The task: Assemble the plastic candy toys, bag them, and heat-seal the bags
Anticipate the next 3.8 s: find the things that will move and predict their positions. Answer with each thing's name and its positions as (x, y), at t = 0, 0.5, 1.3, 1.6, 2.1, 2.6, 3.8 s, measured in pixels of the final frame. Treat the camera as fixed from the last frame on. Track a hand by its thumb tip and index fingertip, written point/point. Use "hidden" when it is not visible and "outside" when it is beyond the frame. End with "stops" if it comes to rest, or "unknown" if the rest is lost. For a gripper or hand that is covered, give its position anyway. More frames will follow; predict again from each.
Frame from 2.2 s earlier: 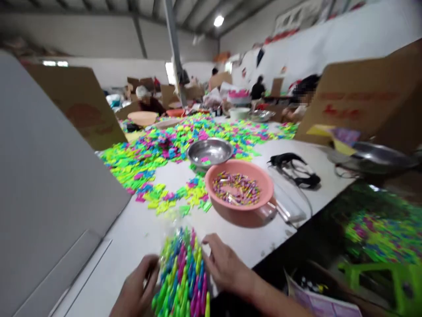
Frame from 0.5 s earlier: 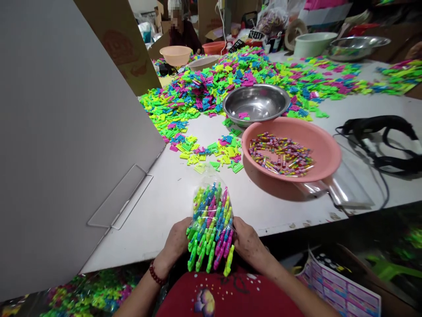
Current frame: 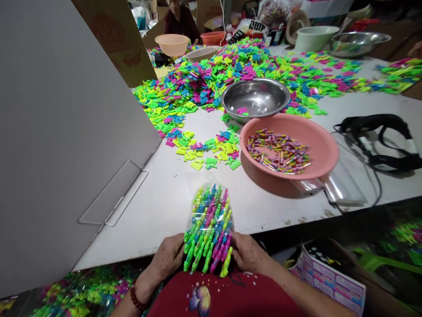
clear bag of colourful candy toys: (209, 229) (208, 223) (211, 228) (208, 225) (220, 231) (202, 241) (194, 203)
left hand: (189, 242)/(190, 251) (183, 227)/(187, 227) (178, 260)/(176, 274) (184, 254)/(186, 250) (190, 263)/(189, 274) (169, 257)/(177, 249) (125, 144)/(134, 152)
right hand: (235, 249)/(223, 242) (235, 232)/(230, 230) (240, 258)/(237, 264) (237, 253)/(234, 252) (240, 279)/(237, 285) unknown

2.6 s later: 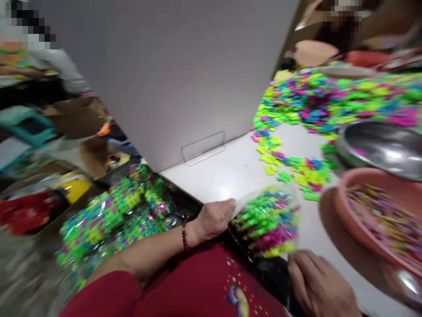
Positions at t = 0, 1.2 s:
clear bag of colourful candy toys: (266, 224) (303, 191)
left hand: (234, 211)/(235, 212) (296, 117)/(293, 126)

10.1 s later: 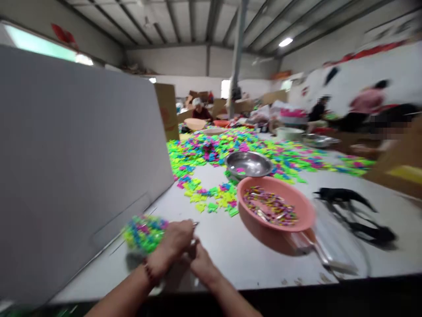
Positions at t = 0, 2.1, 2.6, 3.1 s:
clear bag of colourful candy toys: (146, 236) (156, 245) (138, 249) (101, 289)
right hand: (179, 259)/(183, 243) (172, 226)/(169, 232) (143, 278)/(141, 276) outside

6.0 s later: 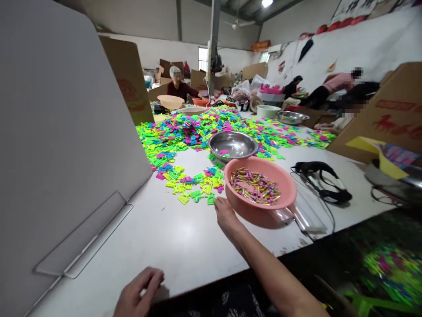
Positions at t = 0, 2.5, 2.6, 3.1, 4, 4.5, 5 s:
green plastic toy piece: (212, 200) (199, 218) (199, 220) (205, 238) (208, 253) stops
small purple and yellow candy sticks: hidden hidden hidden (220, 230) (220, 242) stops
left hand: (161, 276)/(161, 288) (206, 224)/(198, 217) (205, 224)/(197, 218) (213, 240)/(202, 232) (214, 247)/(208, 248) stops
right hand: (218, 207)/(213, 204) (240, 176)/(239, 175) (241, 174)/(240, 173) (224, 231)/(219, 232) (221, 238)/(214, 246) (219, 241)/(212, 243) (219, 242)/(212, 243)

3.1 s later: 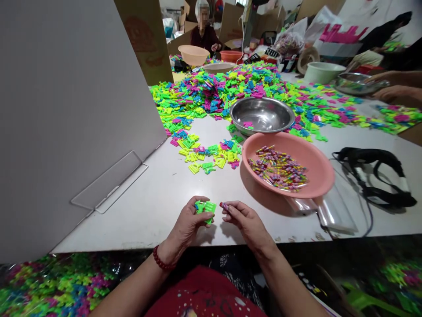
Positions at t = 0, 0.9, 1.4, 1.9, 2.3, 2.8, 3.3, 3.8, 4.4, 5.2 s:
green plastic toy piece: (207, 210) (208, 224) (207, 224) (208, 225) (207, 223) (203, 220) (205, 218) (199, 221) (202, 227) (198, 224)
small purple and yellow candy sticks: (224, 206) (221, 217) (219, 218) (219, 216) (219, 217) (216, 219) (215, 215) (213, 214) (212, 217) (206, 219)
left hand: (214, 213)/(206, 203) (215, 221)/(208, 219) (215, 219)/(209, 219) (216, 221)/(208, 221) (216, 218)/(208, 219) (212, 216)/(204, 216) (208, 228)/(207, 221) (206, 215)/(200, 203) (210, 220)/(205, 214) (205, 215)/(200, 210)
right hand: (228, 207)/(222, 207) (223, 214)/(215, 219) (220, 216)/(214, 216) (221, 217)/(214, 216) (220, 217)/(213, 217) (202, 233)/(209, 218) (215, 214)/(209, 211) (215, 213)/(209, 211) (214, 217)/(209, 215) (209, 219)/(201, 219)

